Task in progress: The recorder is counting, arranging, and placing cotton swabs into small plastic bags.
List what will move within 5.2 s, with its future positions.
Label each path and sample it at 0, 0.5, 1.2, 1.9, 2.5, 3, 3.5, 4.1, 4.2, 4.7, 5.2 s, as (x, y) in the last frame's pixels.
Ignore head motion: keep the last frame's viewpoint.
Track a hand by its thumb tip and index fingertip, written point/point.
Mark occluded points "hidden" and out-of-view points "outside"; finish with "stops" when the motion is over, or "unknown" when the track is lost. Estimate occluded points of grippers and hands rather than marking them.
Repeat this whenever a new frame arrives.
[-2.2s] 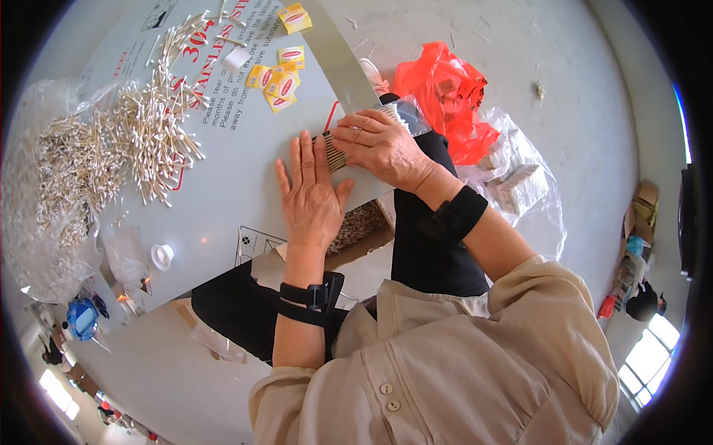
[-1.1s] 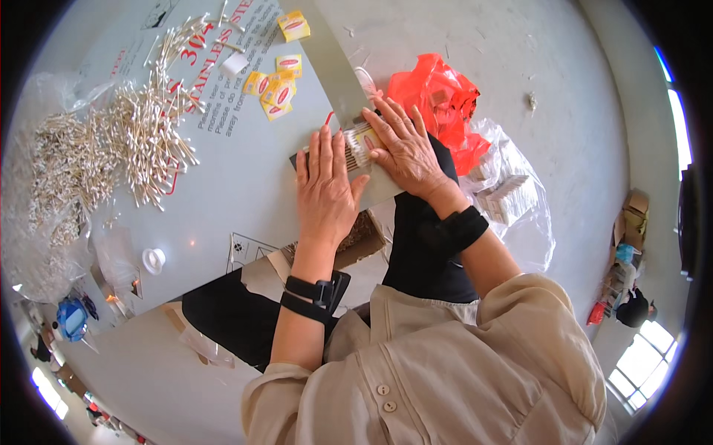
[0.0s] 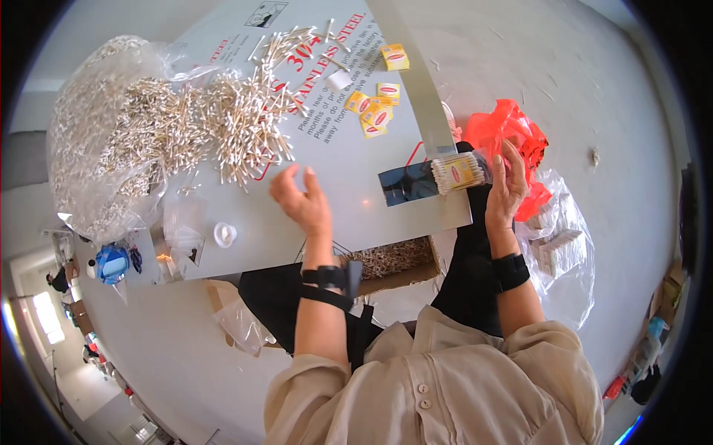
bunch of wooden cotton swabs: hidden hidden (344, 206) (351, 209) (349, 206) (353, 205) (362, 198) (356, 189) (350, 188) (350, 188) (357, 192)
left hand: (312, 169)/(297, 164) (299, 161)/(292, 163) (285, 167)/(281, 173) (271, 153)/(266, 159) (303, 220)/(305, 226) (312, 201)/(308, 204) (355, 204)/(345, 184) (335, 187)/(328, 163) (303, 172)/(304, 146) (282, 149)/(292, 141) (326, 183)/(330, 162)
right hand: (495, 157)/(501, 143) (379, 192)/(376, 182) (364, 200)/(363, 196) (374, 209)/(371, 202) (369, 204)/(370, 198) (375, 209)/(372, 194) (372, 198)/(374, 194) (386, 218)/(382, 184) (386, 220)/(382, 185) (388, 215)/(383, 189) (386, 202)/(385, 177)

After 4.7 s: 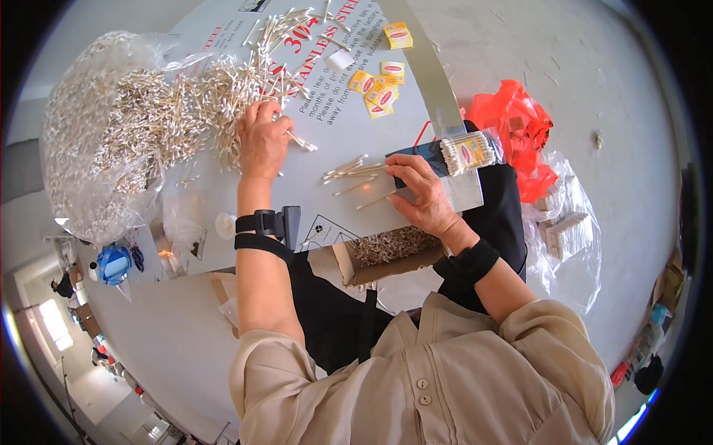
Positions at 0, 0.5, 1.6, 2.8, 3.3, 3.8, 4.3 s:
bunch of wooden cotton swabs: (354, 171) (363, 175) (359, 171) (360, 170) (366, 169) stops
left hand: (282, 134)/(291, 125) (330, 167)/(333, 145) (346, 162)/(344, 155) (324, 178)/(308, 156) (358, 195)/(356, 184) (360, 204)/(361, 200) (403, 207)/(365, 163)
right hand: (396, 198)/(390, 171) (393, 185)/(391, 158) (370, 160)/(368, 158) (389, 148)/(377, 129) (411, 139)/(394, 128) (404, 142)/(392, 132) unknown

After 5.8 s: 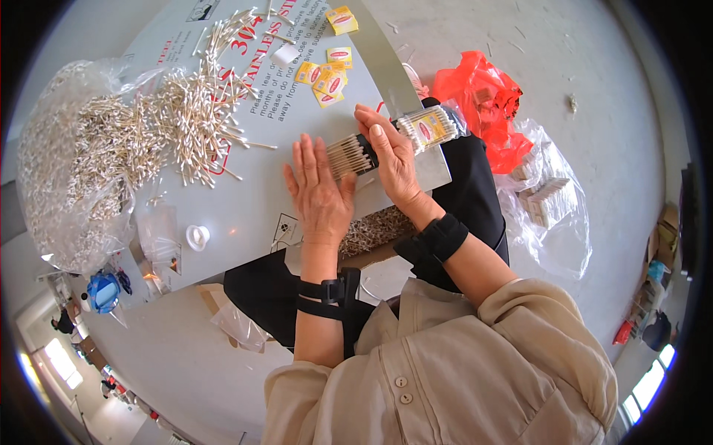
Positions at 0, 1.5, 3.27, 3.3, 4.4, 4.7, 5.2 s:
left hand: (349, 174)/(312, 142) (366, 179)/(329, 136) (368, 174)/(335, 137) stops
right hand: (374, 126)/(359, 112) (382, 144)/(379, 127) (378, 161)/(373, 153) (378, 161)/(373, 153) (372, 142)/(368, 133) (369, 140)/(368, 135) (365, 110)/(362, 105)

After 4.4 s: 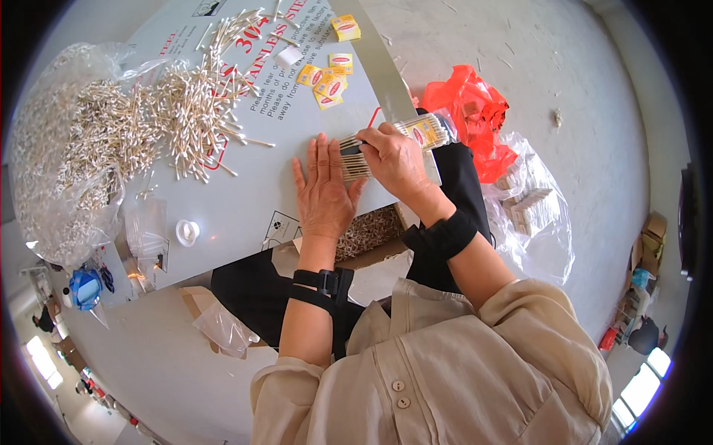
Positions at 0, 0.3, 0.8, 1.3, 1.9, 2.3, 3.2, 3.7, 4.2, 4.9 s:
small clear plastic bag with yellow label: (427, 133) (427, 133) (427, 133) (427, 133) (427, 133) (427, 133) (426, 127) (426, 127) (406, 138) (399, 142)
bunch of wooden cotton swabs: (352, 160) (351, 162) (349, 165) (352, 160) (368, 153) (371, 153) (372, 150) (373, 151) (379, 149) (384, 146)
left hand: (361, 177)/(331, 139) (362, 178)/(331, 141) (357, 180)/(330, 143) (335, 154)/(320, 131) (370, 172)/(349, 132) (379, 172)/(355, 136) (384, 175)/(360, 134) (383, 175)/(360, 133) (379, 172)/(360, 134) (383, 164)/(371, 126)
right hand: (366, 146)/(363, 137) (364, 143)/(362, 140) (362, 114)/(359, 109) (372, 141)/(363, 123) (384, 158)/(373, 125) (391, 164)/(380, 146) (395, 164)/(395, 156) (390, 151)/(396, 151) (411, 131)/(405, 106) (407, 135)/(397, 113)

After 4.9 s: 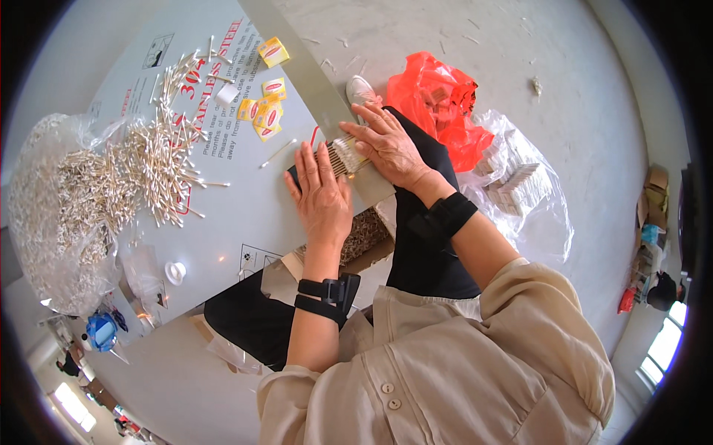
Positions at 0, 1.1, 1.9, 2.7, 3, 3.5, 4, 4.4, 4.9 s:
small clear plastic bag with yellow label: (353, 151) (354, 153) (364, 145) (371, 139) (373, 139) (388, 133) (388, 132) (391, 127) (385, 178)
left hand: (339, 178)/(318, 144) (331, 182)/(331, 182) (311, 164)/(288, 144) (321, 151)/(308, 132) (321, 153)/(304, 135) (325, 147)/(316, 127) (339, 157)/(328, 140) (336, 150)/(330, 131) (361, 199)/(361, 170)
right hand: (356, 144)/(343, 124) (354, 145)/(341, 125) (381, 119)/(365, 111) (375, 124)/(372, 103) (368, 131)/(375, 110) (369, 133)/(373, 113) (371, 127)/(370, 112) (379, 121)/(380, 107) (378, 149)/(367, 148)

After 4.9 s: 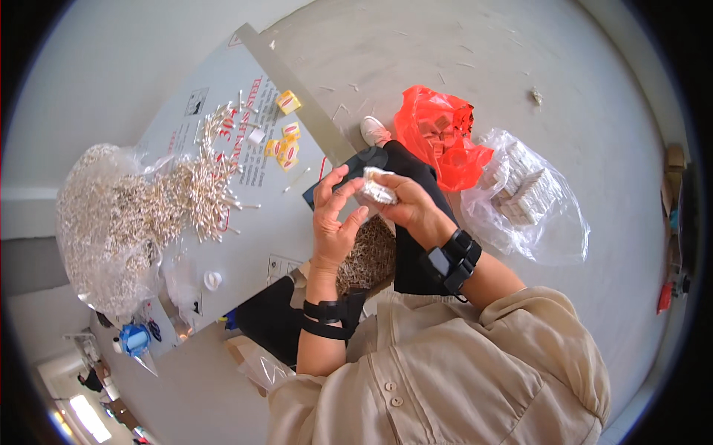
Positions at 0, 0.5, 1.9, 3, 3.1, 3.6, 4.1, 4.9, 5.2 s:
small clear plastic bag with yellow label: (378, 190) (345, 223) (340, 207) stops
left hand: (359, 208)/(355, 184) (335, 228)/(330, 222) (332, 203)/(333, 201) (330, 206)/(334, 198) (333, 209)/(334, 199) (330, 213)/(326, 203) (327, 207)/(326, 203) (333, 214)/(329, 214) (335, 214)/(333, 211)
right hand: (376, 171)/(369, 172) (336, 205)/(334, 213) (338, 205)/(339, 202) (350, 199)/(345, 195) (351, 201)/(346, 195) (351, 208)/(346, 200) (351, 206)/(350, 198) (348, 212)/(351, 208) (349, 213)/(352, 206)

